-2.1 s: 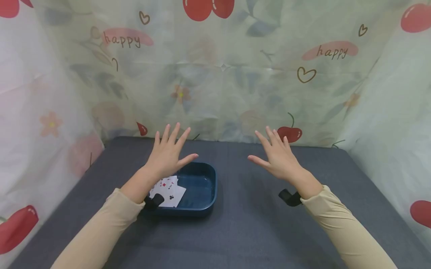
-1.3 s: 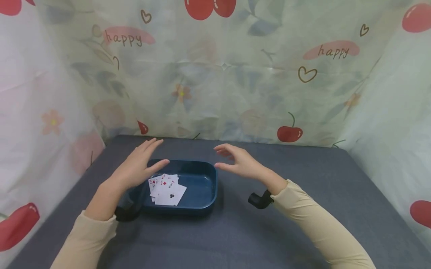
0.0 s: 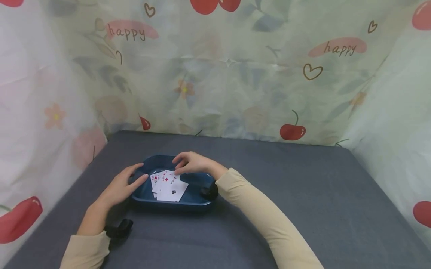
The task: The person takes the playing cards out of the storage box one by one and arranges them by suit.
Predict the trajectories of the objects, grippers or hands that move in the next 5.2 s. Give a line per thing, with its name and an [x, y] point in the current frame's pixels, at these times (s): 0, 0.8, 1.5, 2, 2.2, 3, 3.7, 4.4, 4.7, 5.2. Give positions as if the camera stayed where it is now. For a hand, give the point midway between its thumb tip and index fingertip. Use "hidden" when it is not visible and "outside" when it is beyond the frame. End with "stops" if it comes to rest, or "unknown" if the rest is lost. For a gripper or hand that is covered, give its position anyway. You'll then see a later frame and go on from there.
ace of clubs playing card: [174, 191] [174, 192] [172, 186] [182, 169] [191, 163] [229, 152] [238, 159] stops
right hand: [175, 167] [175, 181] [177, 175] [184, 158] [192, 152] [230, 143] [236, 149] stops

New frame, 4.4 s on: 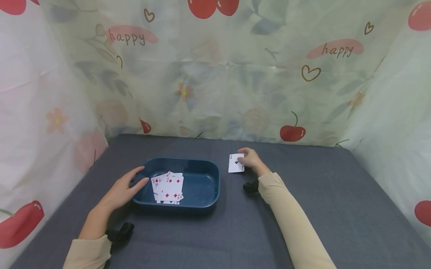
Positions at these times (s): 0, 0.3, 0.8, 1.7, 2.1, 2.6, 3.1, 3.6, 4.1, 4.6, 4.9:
four of diamonds playing card: [172, 188] [172, 188] [172, 188] [172, 188] [172, 188] [172, 188] [173, 189] [173, 190] [173, 182] [192, 158] [216, 151]
right hand: [237, 155] [236, 155] [237, 153] [211, 150] [184, 159] [170, 171] [171, 178] [172, 182] [173, 168] [196, 150] [220, 147]

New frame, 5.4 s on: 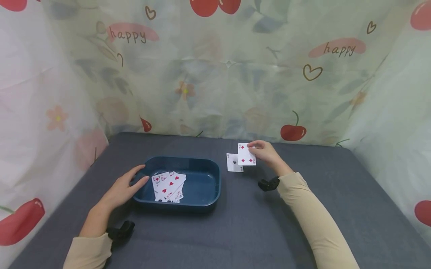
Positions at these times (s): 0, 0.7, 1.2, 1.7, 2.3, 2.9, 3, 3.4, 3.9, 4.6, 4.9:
four of diamonds playing card: [247, 154] [256, 161] stops
three of hearts playing card: [171, 185] [171, 185] [171, 185] [171, 185] [171, 185] [171, 185] [171, 185] [171, 185] [171, 185] [172, 181] [179, 164]
right hand: [247, 147] [255, 155] [255, 156] [256, 157] [239, 151] [185, 161] [179, 165] [167, 175] [171, 181] [176, 172] [187, 158]

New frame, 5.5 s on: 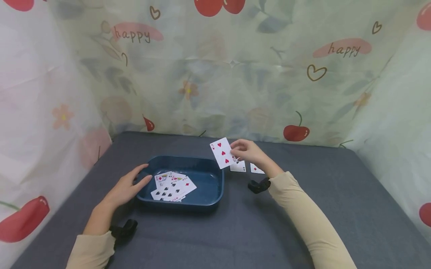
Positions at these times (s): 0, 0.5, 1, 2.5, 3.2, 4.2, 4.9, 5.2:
three of hearts playing card: [223, 153] [248, 155] [273, 157] [278, 167] stops
eight of spades playing card: [166, 192] [166, 192] [166, 192] [166, 192] [166, 192] [166, 192] [169, 193] [174, 186]
right hand: [230, 150] [254, 152] [277, 156] [253, 151] [191, 163] [169, 182] [174, 185] [175, 178]

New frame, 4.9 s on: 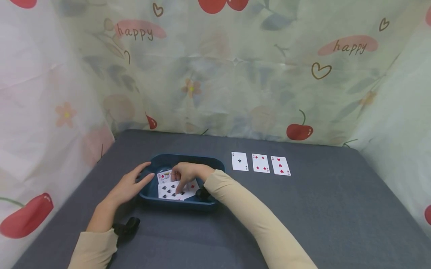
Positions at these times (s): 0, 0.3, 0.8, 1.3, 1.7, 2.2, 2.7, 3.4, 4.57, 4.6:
eight of spades playing card: [172, 191] [176, 185] [186, 163] [210, 159] [230, 157] [250, 158] [278, 157] [303, 163] [301, 168] [301, 168]
right hand: [176, 184] [178, 177] [190, 156] [211, 152] [231, 152] [251, 152] [279, 153] [305, 160] stops

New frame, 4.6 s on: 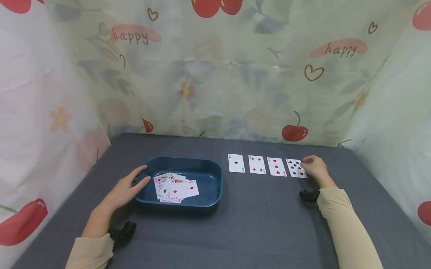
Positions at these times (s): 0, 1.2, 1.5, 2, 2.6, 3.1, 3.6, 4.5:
two of diamonds playing card: [185, 189] [185, 189] [185, 189] [185, 189] [183, 190] [182, 189] [180, 179] [204, 164]
right hand: [298, 161] [194, 158] [182, 167] [176, 181] [179, 187] [178, 179] [178, 169] [205, 155]

